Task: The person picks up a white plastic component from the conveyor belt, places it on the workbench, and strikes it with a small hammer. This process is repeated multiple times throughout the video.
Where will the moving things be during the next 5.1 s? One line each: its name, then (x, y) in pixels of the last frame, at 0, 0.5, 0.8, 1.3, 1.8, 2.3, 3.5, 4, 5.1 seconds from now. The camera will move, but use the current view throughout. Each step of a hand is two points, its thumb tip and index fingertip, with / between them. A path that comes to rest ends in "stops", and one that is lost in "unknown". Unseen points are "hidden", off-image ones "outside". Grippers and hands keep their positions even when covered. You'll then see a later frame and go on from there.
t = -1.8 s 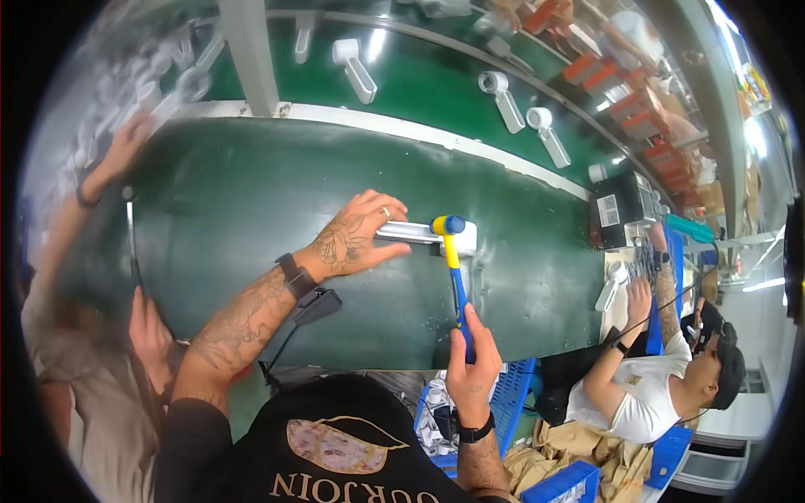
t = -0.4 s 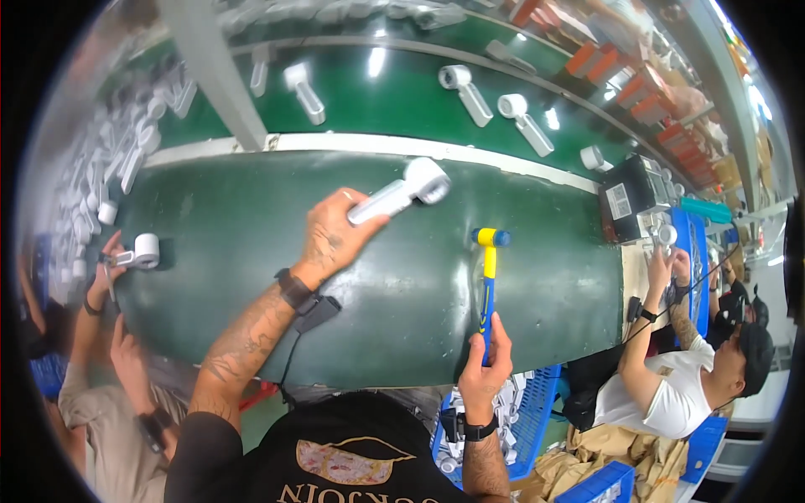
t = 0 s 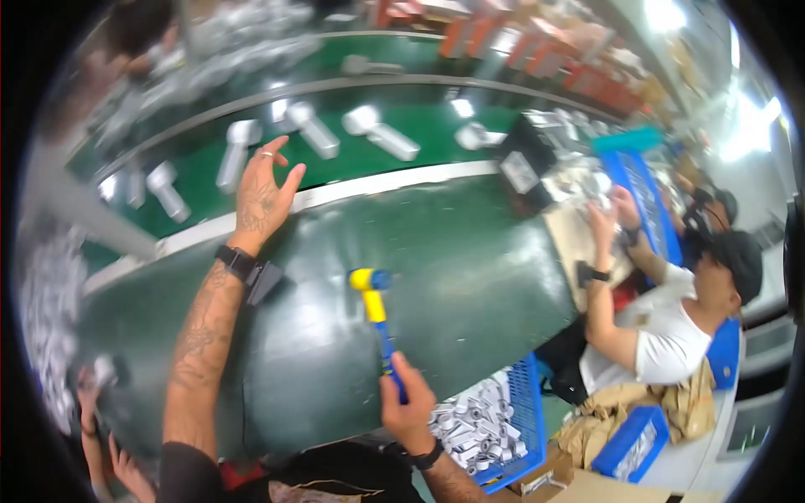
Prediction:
blue and yellow hammer: (380, 327) (374, 327) (378, 329) (351, 355) (333, 360) (329, 360) (360, 355) (329, 351) (398, 319)
white plastic component: (381, 132) (376, 117) (354, 227) (303, 329) (314, 327) (321, 321) (317, 301) (321, 293) (247, 129)
white plastic component: (479, 136) (479, 136) (479, 136) (479, 136) (479, 136) (479, 136) (479, 136) (479, 136) (375, 147)
left hand: (302, 169)/(287, 138) (394, 141)/(378, 136) (318, 252)/(326, 212) (300, 336)/(293, 318) (293, 337)/(277, 322) (298, 338)/(279, 323) (289, 333)/(283, 317) (287, 329)/(278, 314) (352, 142)/(345, 113)
right hand: (385, 376)/(396, 352) (378, 377)/(392, 352) (379, 377)/(393, 352) (377, 404)/(370, 377) (368, 405)/(351, 382) (366, 402)/(347, 380) (378, 405)/(372, 379) (365, 397)/(352, 371) (387, 369)/(405, 344)

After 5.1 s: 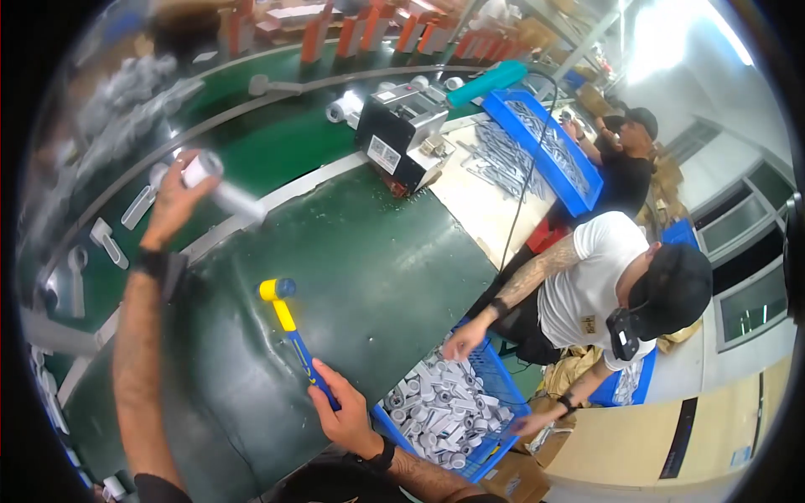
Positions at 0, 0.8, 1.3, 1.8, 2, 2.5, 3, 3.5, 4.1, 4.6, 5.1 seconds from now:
blue and yellow hammer: (298, 341) (276, 340) (240, 379) (232, 378) (225, 389) (228, 392) (256, 361) (239, 382) (223, 402) (307, 328) (300, 340)
white plastic component: (221, 187) (183, 392) (183, 372) (191, 365) (195, 362) (200, 355) (203, 363) (209, 347) (214, 337) (139, 254) (112, 230)
white plastic component: (343, 113) (343, 113) (343, 113) (343, 113) (343, 113) (343, 113) (343, 113) (343, 113) (343, 113) (343, 113) (264, 145)
left hand: (207, 188)/(196, 162) (199, 415)/(178, 394) (199, 378)/(189, 371) (199, 382)/(186, 374) (199, 381)/(185, 375) (199, 383)/(185, 377) (191, 386)/(179, 368) (200, 384)/(190, 371) (197, 387)/(187, 375) (134, 283)/(117, 276) (296, 148)/(279, 135)
right hand: (308, 391)/(312, 363) (301, 384)/(301, 356) (284, 417)/(261, 396) (276, 416)/(248, 400) (271, 418)/(242, 405) (275, 417)/(249, 402) (295, 407)/(280, 382) (284, 418)/(260, 399) (271, 426)/(248, 412) (326, 375)/(325, 348) (315, 385)/(320, 358)

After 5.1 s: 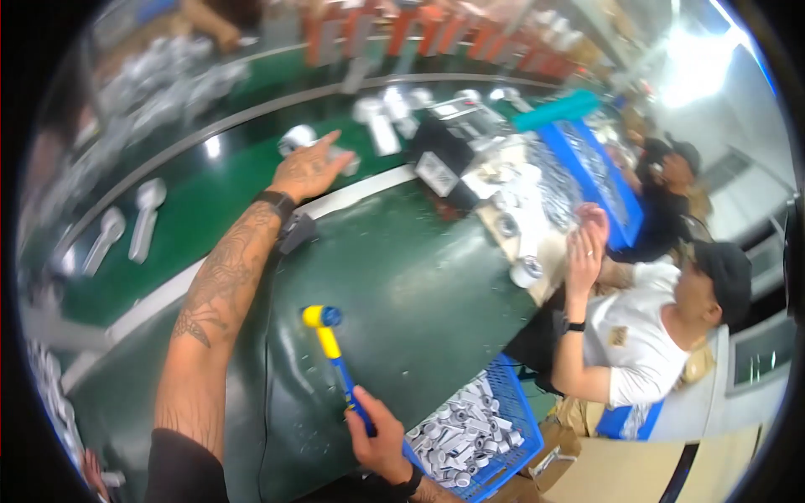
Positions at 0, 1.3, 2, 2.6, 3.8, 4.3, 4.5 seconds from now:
blue and yellow hammer: (338, 365) (292, 409) (263, 416) (300, 399) (259, 415) (277, 397) (309, 380)
white plastic component: (317, 150) (199, 414) (201, 426) (187, 431) (191, 427) (185, 423) (185, 338)
left hand: (352, 158)/(333, 140) (230, 391)/(219, 378) (237, 396)/(224, 384) (226, 391)/(211, 372) (238, 390)/(220, 382) (227, 387)/(213, 379) (197, 333)/(195, 331)
right hand: (348, 411)/(357, 387) (327, 452)/(310, 434) (309, 450)/(284, 434) (335, 444)/(323, 420) (306, 450)/(279, 436) (314, 440)/(303, 417) (328, 420)/(326, 396)

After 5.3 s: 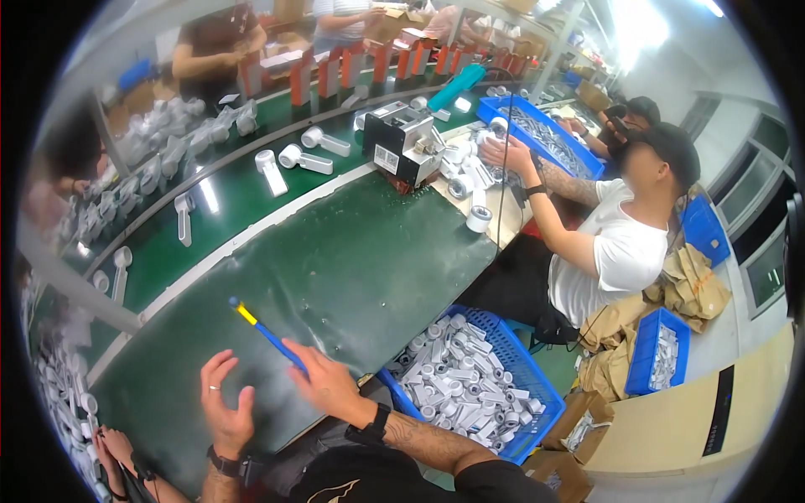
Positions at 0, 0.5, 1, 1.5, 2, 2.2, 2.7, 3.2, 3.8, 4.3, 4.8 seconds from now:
left hand: (250, 386)/(236, 359) (274, 411)/(251, 381) (246, 404)/(239, 392) (296, 399)/(279, 392) (302, 381)/(291, 372) (297, 377)/(288, 371) (293, 375)/(288, 371) (289, 374)/(284, 371) (286, 370)/(285, 369) stops
right hand: (291, 371)/(287, 342) (275, 370)/(277, 332) (292, 361)/(284, 336) (286, 372)/(284, 344) stops

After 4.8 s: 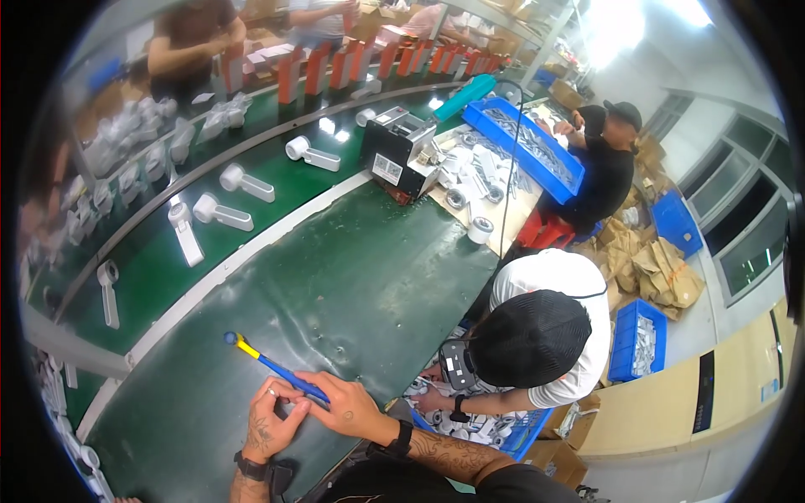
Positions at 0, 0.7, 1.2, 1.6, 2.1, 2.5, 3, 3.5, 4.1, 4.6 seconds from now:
blue and yellow hammer: (275, 367) (279, 365) (278, 364) (278, 363) (278, 364) (278, 363) (281, 363) (283, 363) (288, 364) (298, 354)
right hand: (305, 403)/(300, 373) (309, 401)/(304, 370) (308, 400)/(302, 369) (308, 400)/(302, 368) (308, 400)/(302, 368) (309, 399)/(303, 368) (311, 399)/(305, 368) (313, 399)/(308, 367) (318, 397)/(312, 367) (326, 391)/(323, 361)

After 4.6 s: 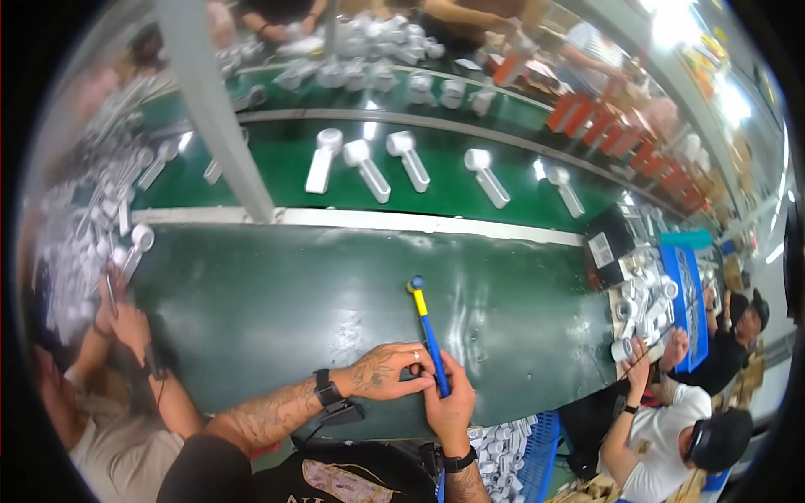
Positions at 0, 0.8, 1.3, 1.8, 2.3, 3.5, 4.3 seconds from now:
blue and yellow hammer: (429, 333) (434, 331) (435, 335) (413, 328) (409, 326) (431, 323) (438, 318)
left hand: (426, 381)/(429, 370) (432, 381)/(433, 373) (429, 380)/(431, 373) (403, 363)/(397, 357) (395, 356)/(397, 345) (353, 431)/(376, 406) (279, 441)/(305, 410)
right hand: (423, 376)/(442, 354) (429, 372)/(448, 355) (432, 373)/(446, 353) (413, 366)/(431, 347) (407, 366)/(422, 346) (437, 369)/(454, 350) (446, 365)/(460, 350)

